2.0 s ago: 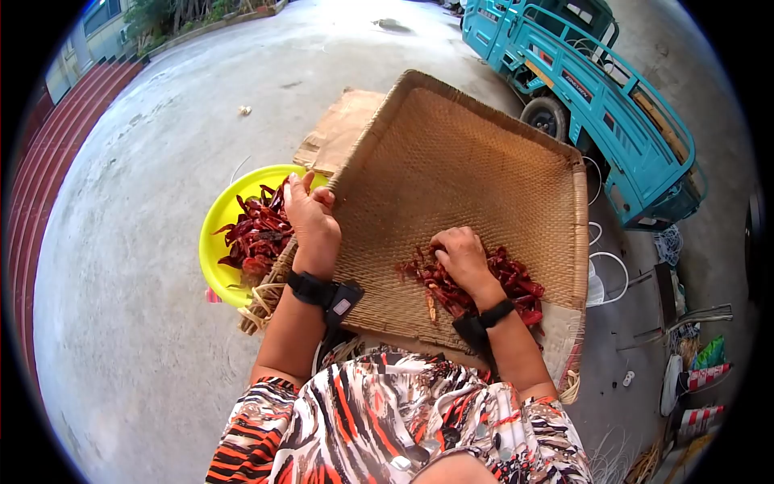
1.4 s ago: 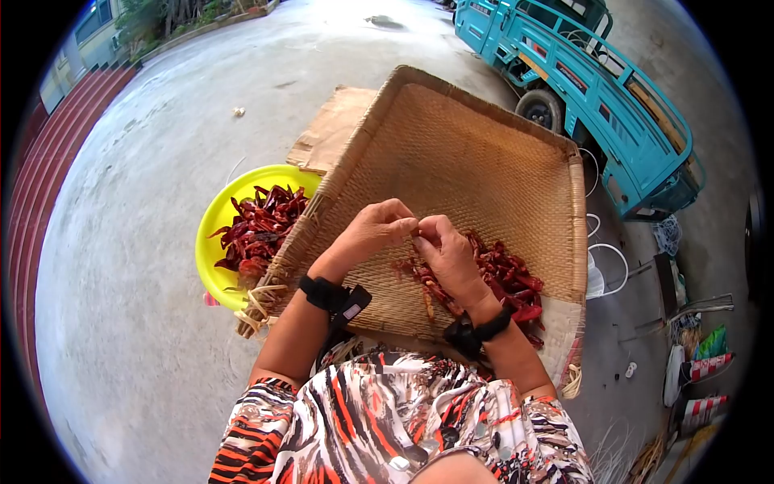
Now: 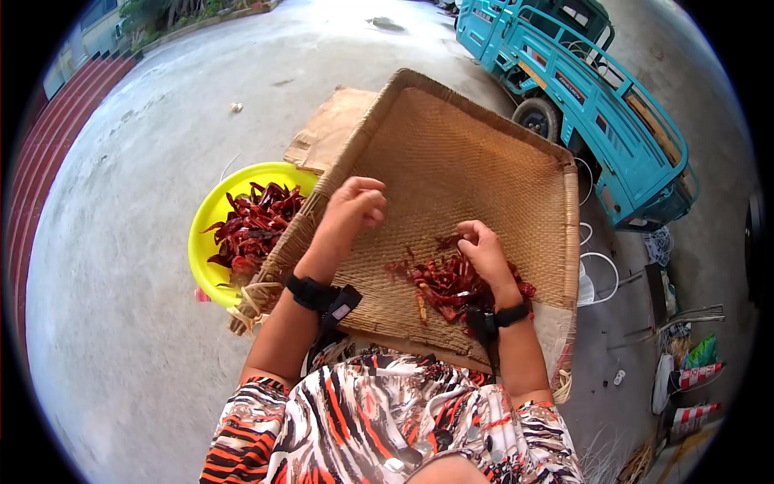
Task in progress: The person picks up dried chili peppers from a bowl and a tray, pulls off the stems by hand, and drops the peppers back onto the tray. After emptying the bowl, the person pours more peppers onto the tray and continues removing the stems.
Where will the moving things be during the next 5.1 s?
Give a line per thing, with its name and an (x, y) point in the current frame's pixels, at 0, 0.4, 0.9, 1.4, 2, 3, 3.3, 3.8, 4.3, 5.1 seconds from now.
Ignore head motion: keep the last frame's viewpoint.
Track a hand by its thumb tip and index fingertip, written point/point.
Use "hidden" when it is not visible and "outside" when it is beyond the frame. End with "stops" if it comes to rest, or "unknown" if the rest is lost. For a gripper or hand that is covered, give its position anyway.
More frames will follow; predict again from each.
long dried red chili: (450, 242) (427, 249) (419, 246) (299, 166) (283, 221) hidden hidden hidden hidden hidden
small dried red chili: hidden hidden hidden hidden (443, 249) (323, 169) hidden hidden hidden hidden
dried red chili: hidden hidden hidden hidden hidden hidden (429, 279) (429, 264) (433, 241) hidden
left hand: (378, 193)/(381, 187) (422, 228)/(421, 225) (419, 236)/(421, 238) (286, 166)/(278, 164) (363, 189)/(364, 173) (321, 164)/(321, 167) (287, 165)/(273, 162) (413, 244)/(411, 240) (418, 252)/(418, 250) (302, 164)/(312, 162)
right hand: (459, 241)/(459, 229) (446, 229)/(442, 221) (440, 232)/(439, 226) (449, 249)/(449, 235) (447, 247)/(449, 243) (433, 283)/(437, 273) (429, 292)/(430, 277) (444, 258)/(442, 252) (449, 239)/(443, 235) (425, 275)/(431, 262)

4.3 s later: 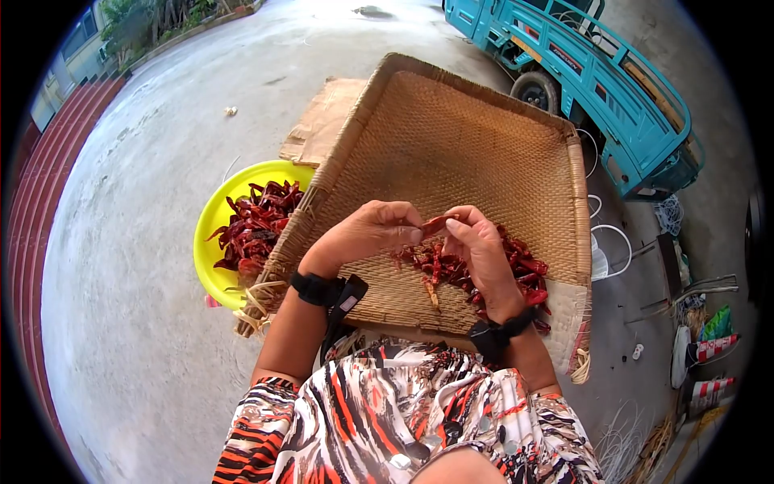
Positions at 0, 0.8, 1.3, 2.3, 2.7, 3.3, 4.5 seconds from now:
dried red chili: hidden (439, 250) (437, 221) hidden hidden hidden hidden
small dried red chili: hidden hidden hidden (433, 249) (433, 227) (433, 224) (434, 230)
left hand: (420, 238)/(420, 236) (295, 159)/(305, 156) (427, 237)/(428, 238) (290, 169)/(302, 169) (419, 226)/(417, 218) (428, 230)/(428, 234) (426, 229)/(420, 227)
right hand: (452, 222)/(446, 218) (432, 261)/(437, 246) (440, 218)/(443, 216) (440, 254)/(435, 244) (442, 232)/(437, 226) (444, 229)/(438, 222) (442, 225)/(445, 215)

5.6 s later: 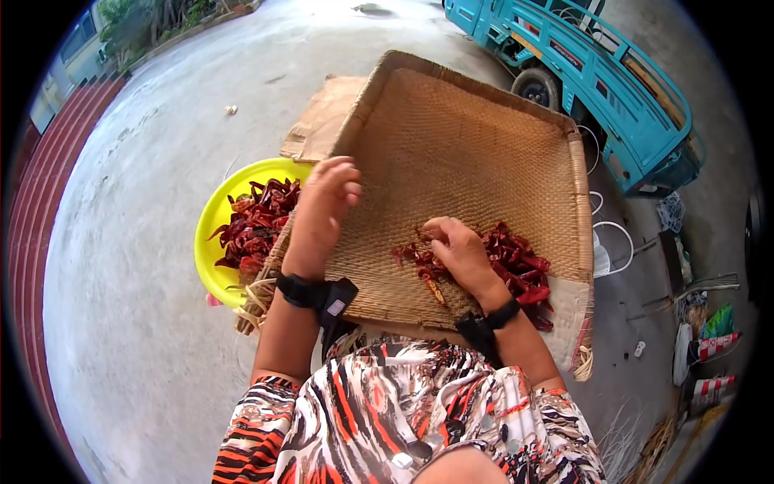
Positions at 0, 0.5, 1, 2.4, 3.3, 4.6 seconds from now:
small dried red chili: hidden hidden (425, 254) (430, 225) hidden hidden
left hand: (348, 166)/(348, 157) (410, 203)/(408, 208) (269, 165)/(254, 158) (430, 236)/(430, 234) (282, 164)/(295, 163) (327, 173)/(323, 170)
right hand: (435, 242)/(430, 226) (429, 231)/(429, 216) (433, 263)/(425, 249) (444, 221)/(440, 219) (397, 264)/(401, 254) (431, 280)/(436, 264)

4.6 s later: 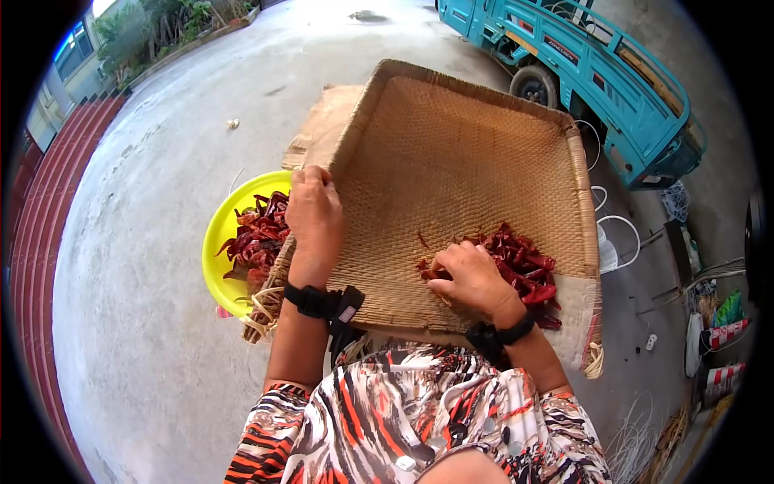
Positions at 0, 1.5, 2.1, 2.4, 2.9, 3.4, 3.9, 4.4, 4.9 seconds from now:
curved dried red chili: hidden (438, 239) (420, 258) (429, 240) hidden hidden hidden hidden hidden
small dried red chili: hidden hidden hidden hidden hidden (444, 241) (435, 235) (302, 170) hidden
left hand: (327, 183)/(323, 181) (297, 177)/(309, 173) (425, 228)/(421, 226) (424, 227)/(424, 227) (306, 177)/(309, 171) (415, 212)/(413, 206) (424, 231)/(421, 229) (289, 175)/(290, 173) (425, 227)/(421, 220)
right hand: (435, 284)/(439, 268) (444, 239)/(443, 233) (436, 234)/(433, 227) (442, 233)/(435, 227) (454, 231)/(451, 225) (451, 225)/(451, 218) (451, 216)/(452, 211) (450, 225)/(452, 219) (432, 231)/(435, 226)

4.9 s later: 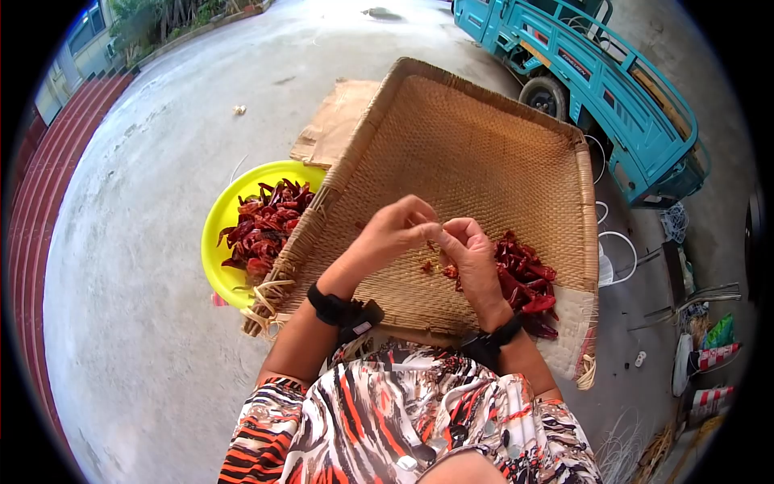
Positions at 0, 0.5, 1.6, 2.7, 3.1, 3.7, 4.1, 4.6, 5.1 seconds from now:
pale orange dried chili: (438, 238) (406, 179) hidden hidden hidden hidden hidden hidden hidden
broad dried red chili: hidden hidden hidden hidden (473, 273) (482, 237) (407, 154) hidden hidden
left hand: (436, 229)/(432, 222) (384, 180)/(384, 177) (366, 233)/(367, 228) (376, 198)/(372, 195) (343, 179)/(332, 161) (475, 248)/(470, 243) (408, 173)/(406, 169) (366, 169)/(368, 164) (438, 235)/(435, 234)
right hand: (442, 233)/(445, 228) (477, 222)/(477, 216) (468, 262)/(469, 253) (482, 250)/(485, 244) (480, 273)/(475, 268) (491, 237)/(490, 236) (507, 235)/(506, 233) (481, 278)/(474, 269) (481, 244)/(477, 226)

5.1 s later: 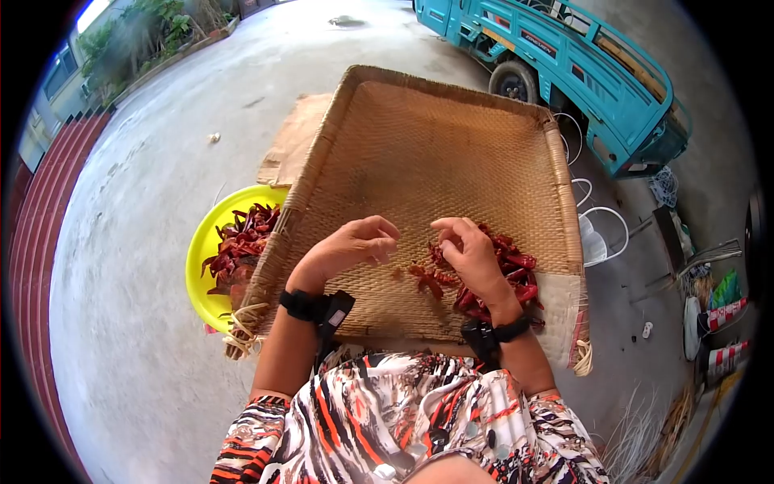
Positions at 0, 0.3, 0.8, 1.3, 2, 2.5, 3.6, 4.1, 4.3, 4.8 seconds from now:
dark red dried chili: (429, 284) (419, 276) (410, 238) (403, 238) hidden hidden hidden hidden hidden hidden
large wide dark red chili: hidden hidden hidden hidden (478, 282) (450, 251) hidden (235, 205) stops
pointed dried red chili: hidden hidden hidden hidden hidden hidden hidden (477, 260) (453, 237) (421, 240)
left hand: (396, 242)/(396, 240) (397, 245)/(396, 245) (401, 237)/(403, 236) (390, 220)/(391, 237) (258, 190)/(270, 184) (413, 255)/(417, 250) (302, 188)/(312, 185) (376, 215)/(380, 215) (398, 237)/(401, 236) (412, 256)/(411, 256)
right hand: (444, 244)/(437, 226) (418, 286)/(417, 267) (418, 231)/(415, 228) (416, 237)/(410, 231) (480, 283)/(488, 267) (459, 244)/(461, 232) (499, 239)/(504, 229) (473, 263)/(479, 257) (462, 254)/(467, 252) (441, 236)/(443, 227)

